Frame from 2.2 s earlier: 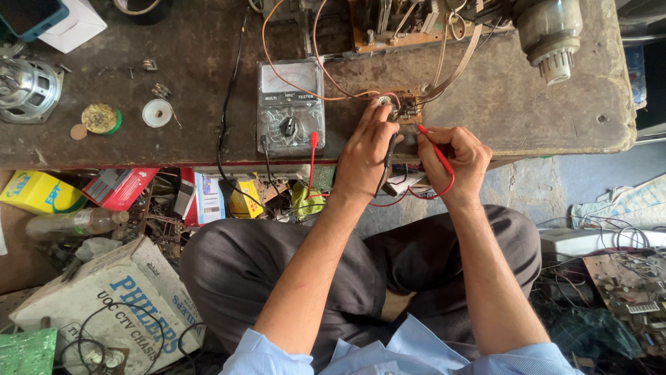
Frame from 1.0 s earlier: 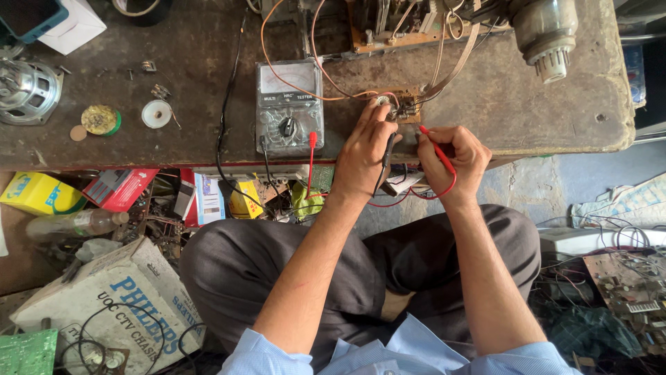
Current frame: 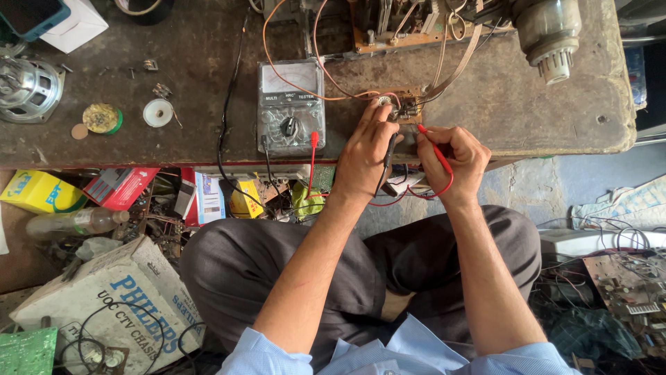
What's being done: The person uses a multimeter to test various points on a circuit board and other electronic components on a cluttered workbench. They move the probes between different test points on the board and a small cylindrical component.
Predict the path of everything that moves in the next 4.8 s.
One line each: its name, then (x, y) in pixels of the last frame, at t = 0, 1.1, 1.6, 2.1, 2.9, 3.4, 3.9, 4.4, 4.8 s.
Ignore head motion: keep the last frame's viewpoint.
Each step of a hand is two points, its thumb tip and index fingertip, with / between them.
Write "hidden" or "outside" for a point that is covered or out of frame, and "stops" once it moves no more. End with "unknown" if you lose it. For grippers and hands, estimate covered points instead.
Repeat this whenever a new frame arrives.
red multimeter probe: (435, 148) (437, 148) (441, 163) (467, 162) (446, 145) (475, 164) (452, 184) stops
black multimeter probe: (390, 147) (389, 146) (372, 143) (356, 150) (377, 147) (418, 200) (410, 207) (400, 198) (404, 212)
small wired circuit board with green underside: (402, 106) (401, 106) (400, 117) (403, 132) (396, 111) (418, 136) stops
left hand: (399, 135)/(392, 127) (400, 135)/(391, 127) (395, 137)/(387, 124) (385, 143)/(379, 134) (396, 149)/(388, 135) (434, 199)/(425, 181) (434, 201)/(423, 185) (428, 188)/(416, 171) (425, 210)/(414, 194)
right hand: (423, 133)/(431, 138) (425, 134)/(431, 138) (427, 151)/(434, 153) (456, 150)/(468, 152) (438, 140)/(440, 132) (464, 153)/(466, 144) (428, 169)/(445, 166) stops

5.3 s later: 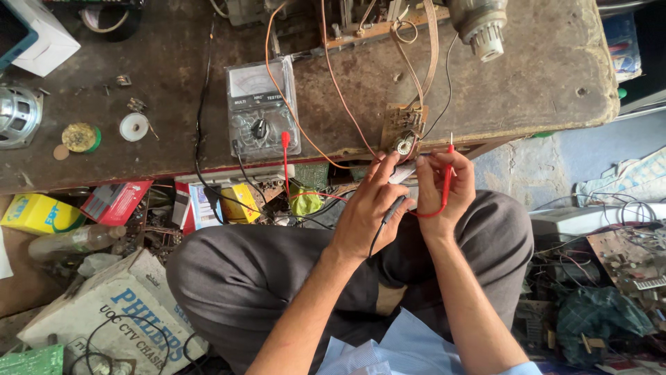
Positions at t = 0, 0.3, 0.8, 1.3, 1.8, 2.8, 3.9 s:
red multimeter probe: (448, 174) (456, 177) (454, 175) (433, 142) (457, 143) (426, 104) (417, 163)
black multimeter probe: (394, 207) (389, 198) (359, 191) (385, 206) (368, 196) (373, 142) (361, 131)
small wired circuit board with green underside: (403, 130) (402, 138) (393, 139) (393, 139) (398, 149) (393, 118) (392, 117)
left hand: (413, 202)/(401, 190) (408, 193)/(399, 179) (386, 179)/(372, 167) (404, 198)/(396, 184) (393, 187)/(382, 175) (397, 133)/(386, 119) (389, 125)/(380, 112)
right hand: (422, 156)/(442, 152) (430, 160)/(448, 156) (422, 167)/(436, 148) (421, 154)/(420, 115) (418, 148)/(433, 129) (401, 104)/(418, 97) (404, 151)/(413, 146)

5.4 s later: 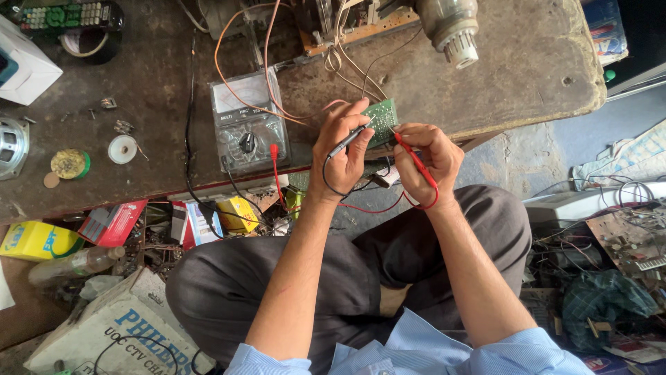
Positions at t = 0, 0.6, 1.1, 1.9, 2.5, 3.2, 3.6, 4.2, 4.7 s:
red multimeter probe: (412, 155) (414, 155) (423, 141) (428, 136) (430, 135) (435, 132) stops
black multimeter probe: (349, 140) (343, 134) (344, 135) (350, 138) (353, 138) (358, 137) (362, 133) hidden hidden
right hand: (401, 146)/(407, 141) (402, 148)/(407, 141) (409, 127)/(414, 127) (410, 125)/(414, 124) (412, 123)/(414, 121) (417, 120)/(418, 117) stops

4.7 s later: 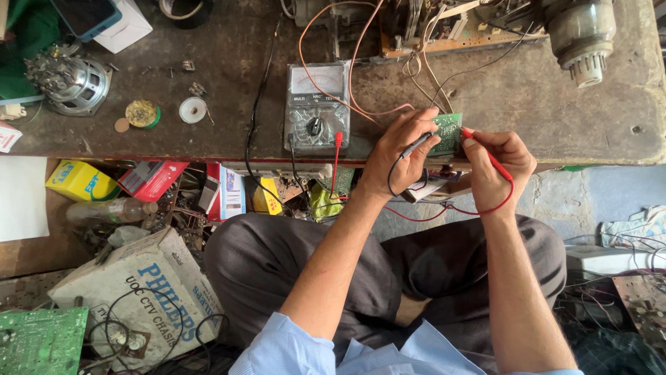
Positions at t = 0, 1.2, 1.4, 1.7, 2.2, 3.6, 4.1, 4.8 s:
red multimeter probe: (487, 154) (475, 167) (472, 166) (471, 164) (468, 170) (470, 176) (466, 172) (467, 170)
right hand: (472, 139)/(474, 139) (460, 151)/(465, 150) (458, 150)/(463, 149) (458, 149)/(462, 147) (452, 155)/(457, 152) (453, 162)/(457, 160) (451, 157)/(455, 155) (450, 155)/(456, 154)

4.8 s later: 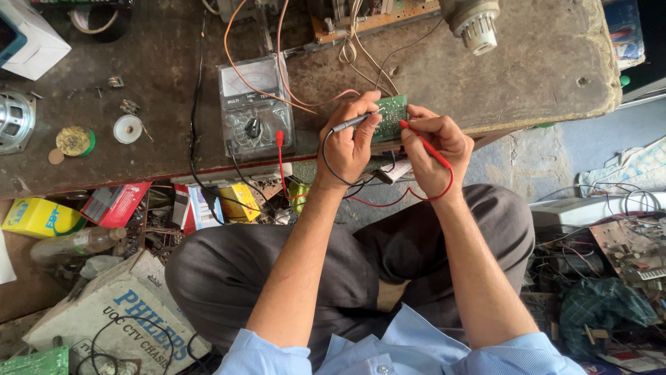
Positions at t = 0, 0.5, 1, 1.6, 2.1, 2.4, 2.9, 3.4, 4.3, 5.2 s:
red multimeter probe: (426, 144) (425, 143) (426, 147) (430, 151) (430, 149) (430, 149) (419, 166) (414, 173) (414, 169) (412, 158)
black multimeter probe: (354, 121) (357, 123) (359, 126) (355, 126) (353, 127) (354, 127) (345, 123) (341, 119) (345, 122) (331, 125)
left hand: (378, 115)/(374, 103) (380, 115)/(375, 104) (381, 119)/(377, 106) (379, 120)/(374, 107) (380, 121)/(373, 111) (377, 121)/(372, 111) (368, 114)/(367, 108) (366, 113)/(366, 109) (370, 115)/(368, 108) (356, 113)/(355, 109)
right hand: (407, 131)/(411, 129) (405, 131)/(411, 126) (408, 136)/(411, 131) (413, 138)/(416, 137) (412, 134)/(416, 134) (413, 133)/(417, 134) (403, 150)/(409, 149) (399, 158)/(404, 157) (399, 151)/(405, 150) (398, 144)/(406, 140)

